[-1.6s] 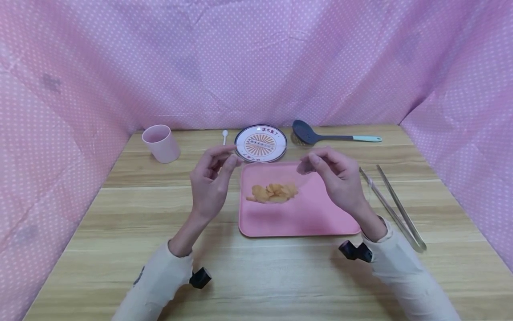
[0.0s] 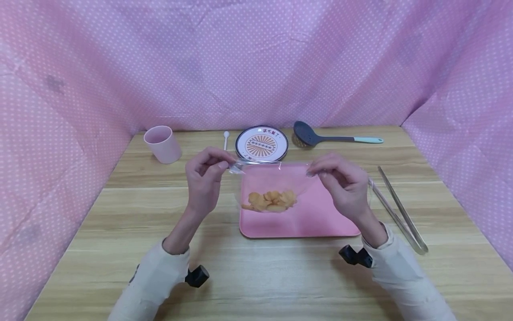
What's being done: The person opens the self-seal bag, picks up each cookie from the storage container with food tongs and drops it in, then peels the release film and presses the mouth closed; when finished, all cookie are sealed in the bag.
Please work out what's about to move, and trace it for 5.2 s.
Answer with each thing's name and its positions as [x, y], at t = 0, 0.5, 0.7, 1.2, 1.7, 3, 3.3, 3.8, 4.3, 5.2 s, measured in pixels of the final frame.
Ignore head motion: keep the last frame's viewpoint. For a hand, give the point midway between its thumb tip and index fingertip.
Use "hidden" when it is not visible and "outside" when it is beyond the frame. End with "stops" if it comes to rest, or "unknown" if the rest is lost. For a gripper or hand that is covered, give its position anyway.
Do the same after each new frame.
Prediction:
left hand: [225, 161] [234, 161] [234, 158] [235, 155] [248, 155] [262, 172] [256, 170] [247, 166] [242, 165] [238, 165]
right hand: [315, 172] [310, 176] [311, 177] [317, 169] [303, 167] [271, 175] [277, 176] [289, 179] [298, 181] [305, 181]

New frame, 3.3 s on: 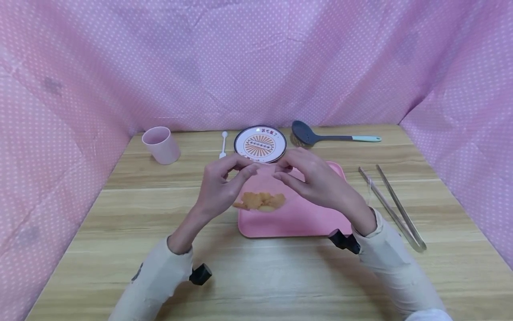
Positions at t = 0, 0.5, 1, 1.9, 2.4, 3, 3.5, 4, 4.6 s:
clear self-seal bag of cookies: [262, 188] [261, 187] [261, 186] [260, 185] [259, 186] [246, 185] [235, 189] [223, 193] [210, 213]
left hand: [254, 170] [245, 166] [240, 165] [236, 165] [232, 165] [216, 168] [202, 176] [189, 179] [170, 199]
right hand: [275, 176] [287, 178] [296, 180] [302, 180] [300, 180] [286, 178] [272, 183] [260, 187] [244, 205]

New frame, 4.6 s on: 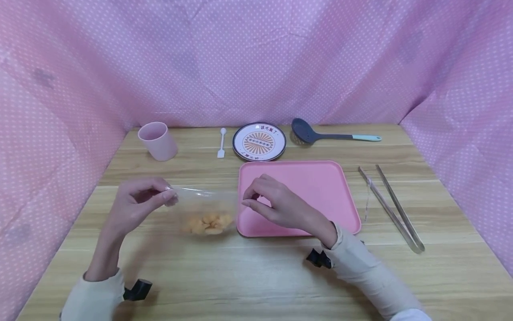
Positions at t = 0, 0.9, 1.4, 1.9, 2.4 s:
clear self-seal bag of cookies: [208, 212] [207, 199] stops
left hand: [167, 198] [177, 170] [182, 168] stops
right hand: [243, 205] [234, 175] stops

